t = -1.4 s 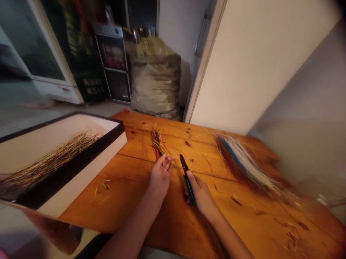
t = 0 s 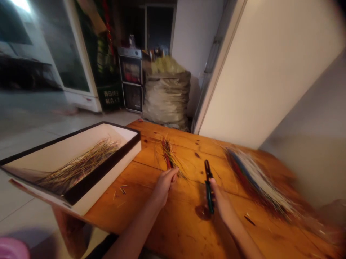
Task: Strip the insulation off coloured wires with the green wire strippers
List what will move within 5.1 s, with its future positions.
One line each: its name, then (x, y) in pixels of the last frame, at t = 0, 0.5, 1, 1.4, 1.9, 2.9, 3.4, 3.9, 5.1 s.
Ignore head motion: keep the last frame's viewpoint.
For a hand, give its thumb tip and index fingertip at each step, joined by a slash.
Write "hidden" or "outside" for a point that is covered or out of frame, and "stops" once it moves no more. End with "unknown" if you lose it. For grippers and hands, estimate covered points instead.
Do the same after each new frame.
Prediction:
green-handled wire strippers: (209, 185) (195, 191) (203, 185) (233, 185) (209, 194) (213, 197) (212, 198) (208, 198) (210, 196)
thin yellow wire: (178, 170) (184, 176) (191, 174) (196, 179) (203, 183) (202, 186) (202, 187) (200, 183) (200, 182)
left hand: (179, 168)/(173, 180) (184, 171)/(178, 183) (192, 175)/(185, 183) (195, 178)/(188, 188) (203, 181)/(195, 191) (202, 186)/(193, 191) (202, 185)/(193, 191) (200, 180)/(192, 189) (201, 182)/(192, 191)
right hand: (210, 179)/(207, 193) (198, 186)/(192, 198) (204, 186)/(205, 200) (232, 179)/(230, 193) (214, 196)/(208, 209) (218, 194)/(208, 206) (216, 193)/(208, 209) (211, 193)/(206, 208) (214, 192)/(204, 205)

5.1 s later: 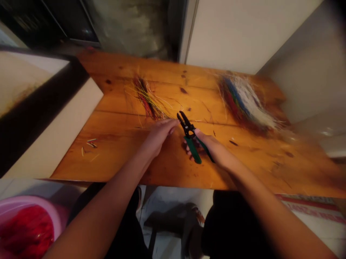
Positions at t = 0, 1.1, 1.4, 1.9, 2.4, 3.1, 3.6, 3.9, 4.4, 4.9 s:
left hand: (179, 121)/(169, 132) (182, 122)/(172, 134) (182, 122)/(172, 133) (182, 121)/(173, 133) (184, 121)/(175, 133) (185, 121)/(177, 134) (183, 121)/(176, 134) (177, 124)/(175, 132) (176, 124)/(174, 132) (175, 127)/(173, 134)
right hand: (195, 129)/(184, 143) (195, 130)/(187, 145) (195, 129)/(185, 144) (195, 129)/(186, 144) (196, 129)/(187, 145) (195, 127)/(189, 147) (199, 127)/(192, 145) (197, 129)/(188, 145) (195, 129)/(186, 145) (196, 127)/(192, 142)

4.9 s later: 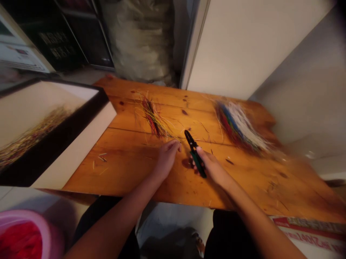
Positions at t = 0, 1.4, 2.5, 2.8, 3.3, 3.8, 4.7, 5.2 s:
green-handled wire strippers: (194, 151) (195, 150) (193, 151) (194, 149) (192, 138) (183, 144) (162, 155) (170, 152)
thin yellow wire: (181, 142) (179, 139) (177, 138) (179, 140) (178, 134) (175, 121) (140, 132) (155, 135)
left hand: (178, 145)/(176, 152) (176, 142)/(172, 149) (175, 142)/(171, 149) (177, 143)/(172, 149) (179, 135)/(173, 146) (170, 126)/(171, 129) (122, 120)/(120, 137) (139, 125)/(134, 140)
right hand: (197, 147)/(192, 160) (198, 147)/(193, 159) (194, 147)/(191, 160) (195, 146)/(193, 160) (195, 139)/(194, 147) unknown

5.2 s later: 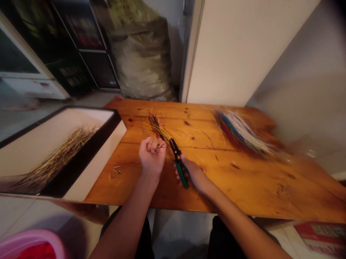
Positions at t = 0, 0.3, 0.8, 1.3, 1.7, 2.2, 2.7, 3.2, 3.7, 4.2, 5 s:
green-handled wire strippers: (178, 160) (189, 153) (178, 161) (181, 159) (188, 151) (184, 146) (185, 145) (186, 151) (187, 150) (193, 148) (188, 152)
thin yellow wire: (164, 145) (166, 146) (161, 145) (166, 146) (171, 147) (171, 146) (173, 144) (171, 145) (171, 144) (169, 145) (172, 146)
left hand: (151, 138)/(147, 151) (153, 138)/(148, 151) (149, 136)/(145, 150) (154, 137)/(149, 151) (161, 135)/(160, 149) (159, 137)/(160, 146) (159, 139)/(157, 148) (158, 137)/(156, 147) (159, 134)/(156, 145) (156, 135)/(154, 146) (159, 135)/(156, 147)
right hand: (181, 154)/(176, 166) (190, 147)/(185, 160) (181, 156)/(175, 168) (181, 154)/(178, 168) (187, 152)/(190, 160) (185, 148)/(187, 154) (186, 145)/(188, 155) (186, 145)/(184, 157) (188, 146)/(188, 159) (194, 144)/(194, 157) (190, 147)/(187, 159)

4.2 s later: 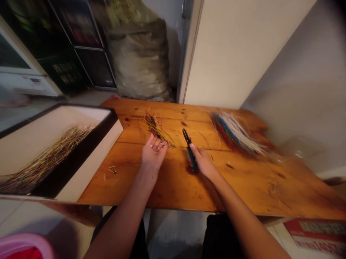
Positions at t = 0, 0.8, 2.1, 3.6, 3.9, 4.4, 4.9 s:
green-handled wire strippers: (190, 148) (185, 152) (195, 147) (195, 151) (203, 151) stops
thin yellow wire: (167, 145) (169, 146) (175, 146) (169, 147) (177, 146) (174, 147) (184, 145)
left hand: (153, 135)/(151, 146) (156, 135)/(153, 147) (166, 137)/(163, 147) (158, 136)/(154, 149) (170, 140)/(167, 155) (161, 137)/(160, 151) (175, 139)/(176, 155)
right hand: (191, 144)/(190, 157) (187, 147)/(184, 159) (196, 146)/(198, 157) (187, 149)/(186, 144) (194, 138)/(184, 140) (204, 135)/(197, 133) (197, 139)/(191, 140)

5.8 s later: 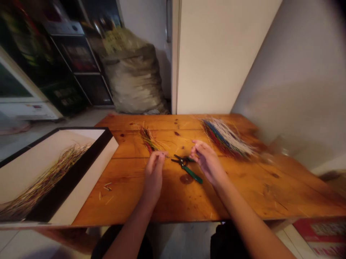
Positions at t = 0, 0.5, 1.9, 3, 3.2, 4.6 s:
green-handled wire strippers: (185, 166) (185, 166) (184, 171) (185, 174) (186, 174) (184, 168)
thin yellow wire: (181, 145) (174, 160) (171, 162) (168, 161) (169, 161) (173, 157)
left hand: (164, 155)/(167, 157) (173, 159)/(174, 159) (171, 163)/(170, 171) (169, 162)/(167, 172) (169, 160)/(163, 174) (172, 157)/(174, 163)
right hand: (196, 145)/(194, 143) (178, 161)/(180, 164) (185, 178)/(181, 180) (183, 180)/(187, 187) (183, 178)/(186, 186) (182, 171)/(186, 178)

